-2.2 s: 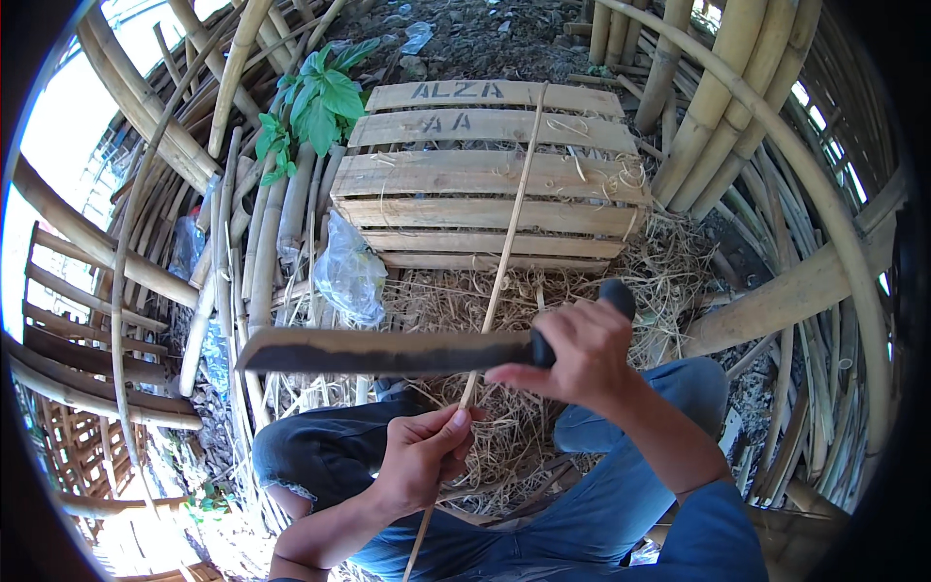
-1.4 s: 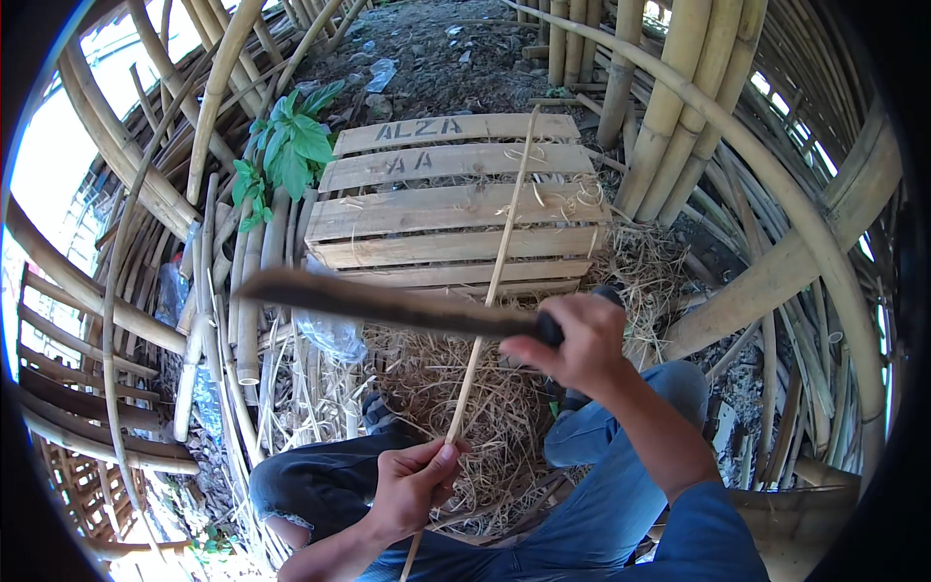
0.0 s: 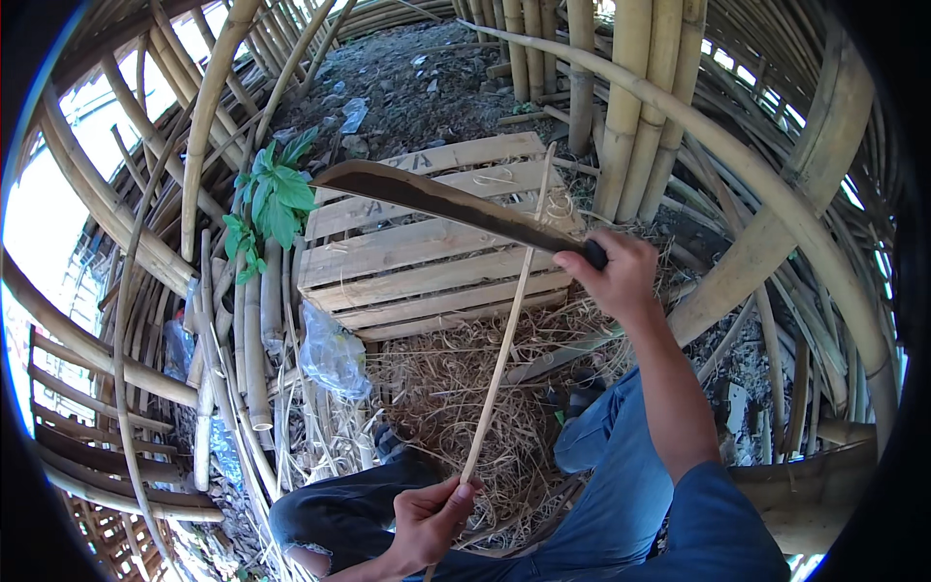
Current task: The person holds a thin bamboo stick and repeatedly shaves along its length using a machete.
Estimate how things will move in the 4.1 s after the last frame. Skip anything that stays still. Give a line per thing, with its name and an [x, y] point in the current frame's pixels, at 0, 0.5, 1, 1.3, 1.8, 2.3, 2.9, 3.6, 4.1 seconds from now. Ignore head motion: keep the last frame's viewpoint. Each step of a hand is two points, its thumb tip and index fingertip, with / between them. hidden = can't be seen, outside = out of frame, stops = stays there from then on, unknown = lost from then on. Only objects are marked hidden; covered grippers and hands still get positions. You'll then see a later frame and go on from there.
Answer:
machete with black handle: [480, 212] [480, 263] [495, 241] [511, 199] [516, 225] [519, 216] [543, 175] [524, 229] [534, 217]
thin bamboo stick: [500, 367] [490, 365] [497, 372] [501, 371] [505, 379] [503, 377] [510, 371] [452, 343] [484, 334]
left hand: [467, 486]/[482, 484] [460, 486]/[472, 486] [469, 490]/[479, 491] [467, 497]/[477, 490] [471, 494]/[480, 487] [466, 494]/[476, 493] [466, 490]/[477, 490] [438, 419]/[472, 423] [466, 398]/[503, 411]
right hand: [553, 260]/[595, 261] [550, 277]/[595, 263] [563, 282]/[600, 263] [571, 252]/[609, 251] [572, 253]/[610, 246] [577, 253]/[622, 251] [606, 217]/[633, 241] [494, 303]/[514, 302] [488, 301]/[508, 284]

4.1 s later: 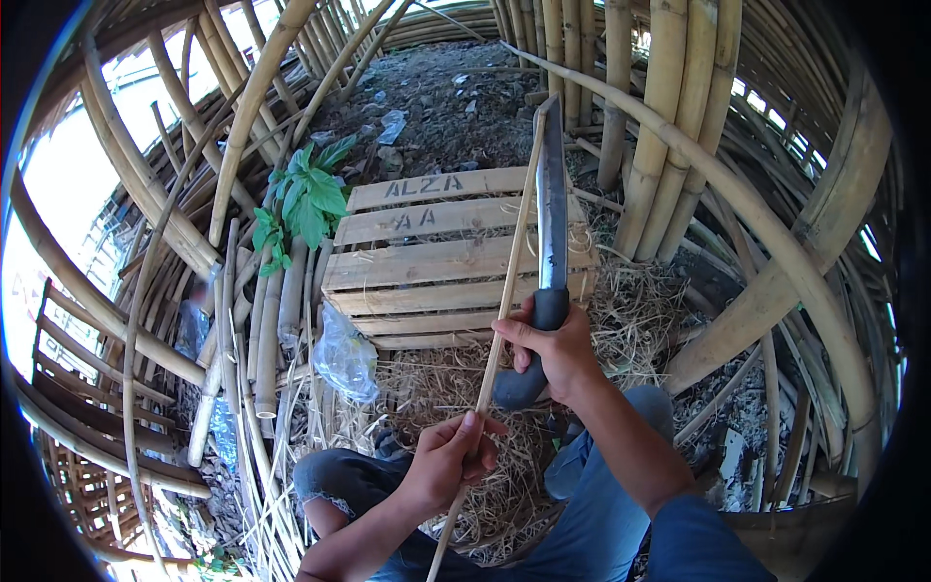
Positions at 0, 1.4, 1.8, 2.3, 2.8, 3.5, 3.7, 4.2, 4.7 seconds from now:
machete with black handle: [553, 250] [607, 221] [618, 221] [610, 227] [613, 227] [612, 228] [612, 228] [617, 229] [538, 246]
thin bamboo stick: [495, 354] [543, 325] [548, 326] [542, 321] [546, 320] [549, 319] [545, 318] [548, 322] [493, 297]
left hand: [470, 411]/[502, 428] [500, 464]/[509, 456] [541, 488]/[519, 430] [536, 498]/[514, 441] [496, 470]/[497, 458] [518, 512]/[497, 469] [477, 480]/[479, 471] [482, 495]/[494, 494] [457, 426]/[477, 434]
right hand: [501, 323]/[523, 310] [559, 265]/[580, 260] [566, 259]/[586, 254] [558, 270]/[575, 260] [561, 270]/[577, 259] [562, 270]/[578, 258] [563, 266]/[581, 257] [566, 263]/[586, 256] [486, 321]/[516, 310]

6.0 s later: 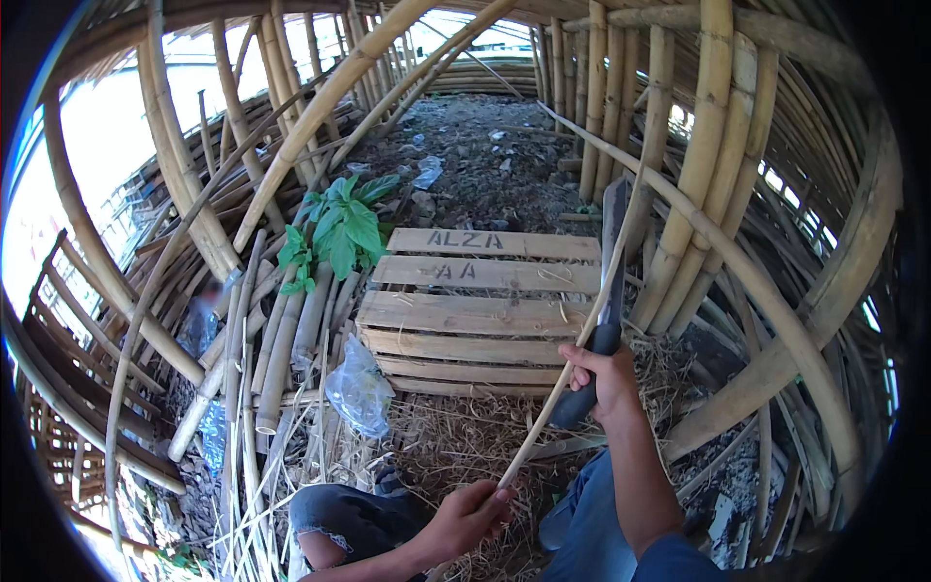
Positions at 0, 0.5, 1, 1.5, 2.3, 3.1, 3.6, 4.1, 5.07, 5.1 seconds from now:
machete with black handle: [611, 298] [638, 294] [651, 283] [533, 300] [554, 303] [586, 302] [636, 310] [645, 305] [611, 258] [593, 261]
thin bamboo stick: [563, 378] [583, 364] [526, 320] [522, 366] [453, 311] [525, 298] [450, 376] [472, 475] [491, 438] [490, 439]
left hand: [504, 491]/[513, 498] [485, 486]/[505, 499] [477, 463]/[497, 457] [496, 449]/[517, 439] [482, 422]/[484, 402] [468, 393]/[472, 357] [503, 391]/[509, 371] [537, 409]/[535, 425] [489, 432]/[502, 449] [487, 429]/[501, 447]
right hand: [565, 347]/[577, 349] [596, 330]/[607, 333] [610, 330]/[610, 331] [510, 389]/[528, 384] [516, 407]/[536, 392] [545, 436]/[569, 418] [643, 354]/[635, 358] [591, 356]/[607, 353] [602, 346]/[593, 353] [592, 353]/[583, 358]

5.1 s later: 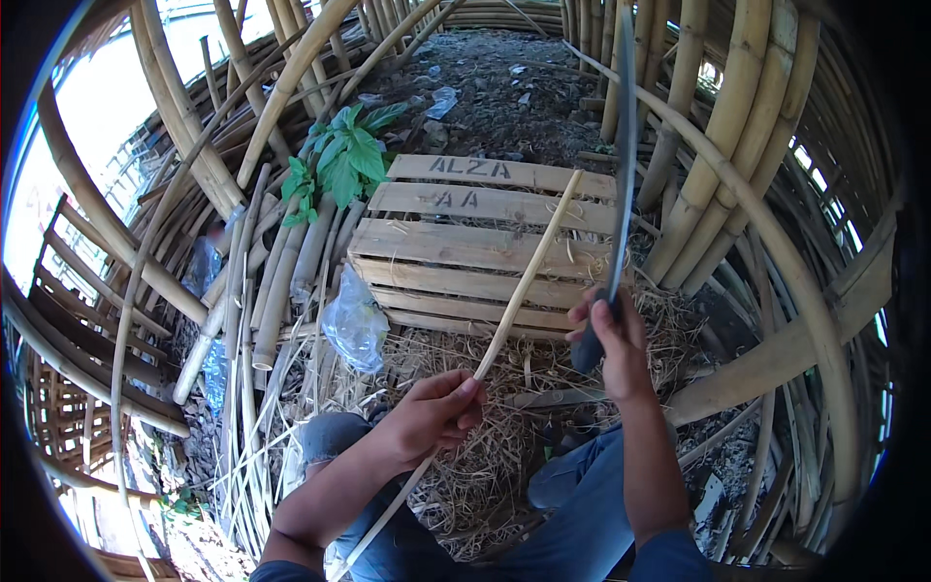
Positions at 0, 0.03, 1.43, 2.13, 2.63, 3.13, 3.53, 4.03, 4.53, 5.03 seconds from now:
machete with black handle: [624, 196] [603, 198] [420, 350] [406, 374] [413, 351] [429, 360] [415, 354] [418, 354] [404, 319] [436, 347]
thin bamboo stick: [473, 387] [471, 389] [472, 390] [472, 396] [466, 387] [469, 385] [462, 387] [458, 373] stops
left hand: [472, 381]/[484, 401] [470, 377]/[483, 399] [473, 381]/[478, 410] [464, 387]/[473, 417] [462, 385]/[472, 416] [461, 386]/[468, 417] [459, 392]/[466, 423] [444, 386]/[456, 419] [447, 382]/[459, 414] [442, 383]/[451, 413]
right hand: [606, 297]/[596, 303] [593, 303]/[584, 307] [483, 391]/[541, 372] [464, 404]/[523, 381] [477, 388]/[533, 367] [488, 382]/[548, 358] [474, 390]/[534, 369] [477, 389]/[537, 366] [483, 390]/[531, 384] [492, 381]/[555, 357]

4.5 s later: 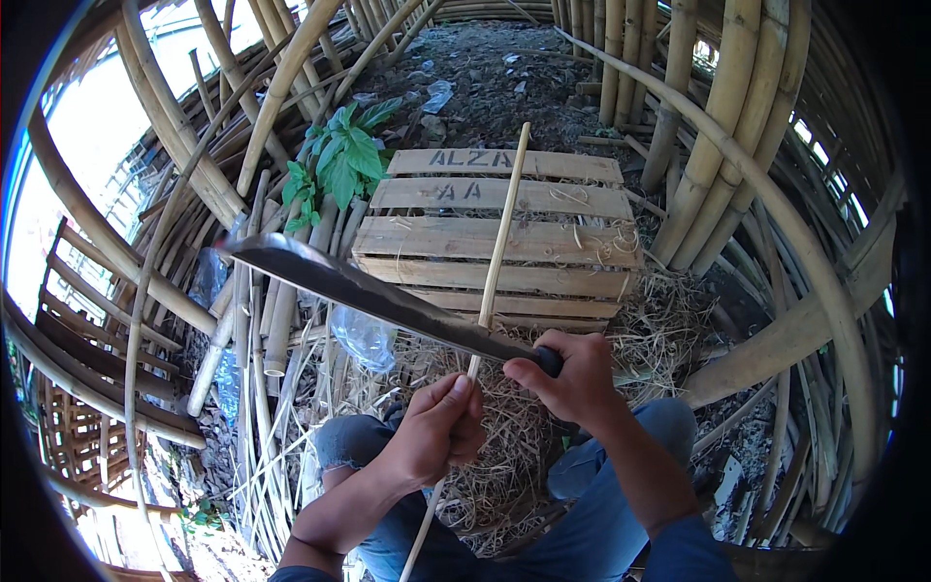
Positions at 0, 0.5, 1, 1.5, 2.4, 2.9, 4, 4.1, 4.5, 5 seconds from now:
machete with black handle: [415, 314] [449, 340] [441, 376] [426, 362] [458, 343] [488, 266] [433, 337] [428, 333] [425, 353] [449, 301]
thin bamboo stick: [476, 364] [473, 365] [466, 375] [464, 376] [486, 378] [492, 380] [467, 377] [467, 378] [475, 376] [484, 375]
left hand: [461, 375]/[475, 408] [456, 377]/[467, 407] [453, 380]/[462, 411] [450, 378]/[461, 409] [464, 411]/[471, 443] [461, 424]/[466, 457] [449, 398]/[458, 432] [451, 396]/[460, 429] [456, 403]/[462, 435] unknown
right hand: [498, 382]/[547, 373] [507, 372]/[570, 344] [490, 393]/[556, 366] [496, 384]/[549, 360] [521, 358]/[574, 333] [546, 330]/[596, 314] [496, 384]/[552, 367] [496, 380]/[552, 366] [499, 383]/[552, 365] [520, 354]/[568, 339]

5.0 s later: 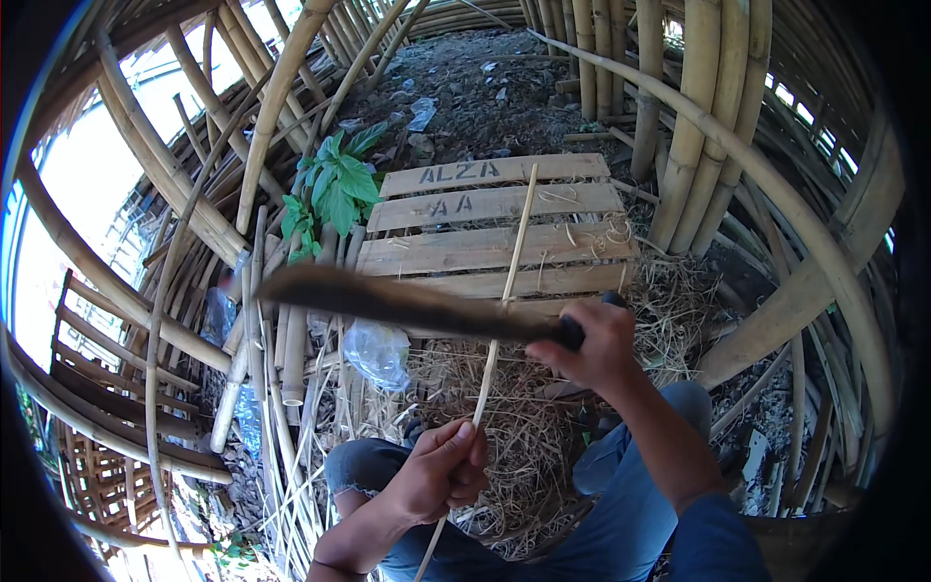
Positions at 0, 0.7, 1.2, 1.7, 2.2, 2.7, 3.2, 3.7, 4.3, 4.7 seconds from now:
machete with black handle: [448, 314] [482, 274] [539, 191] [625, 186] [458, 261] [593, 215] [482, 271] [459, 315] [467, 283] [469, 307]
thin bamboo stick: [490, 381] [502, 377] [511, 387] [508, 378] [499, 375] [553, 355] [523, 347] [520, 350] [522, 358] [511, 358]
right hand: [521, 357]/[568, 337] [550, 326]/[599, 315] [588, 270]/[613, 294] [630, 241]/[623, 285] [509, 364]/[513, 364] [568, 310]/[576, 308] [568, 322]/[577, 294] [563, 332]/[582, 315] [567, 315]/[585, 306] [561, 320]/[579, 306]

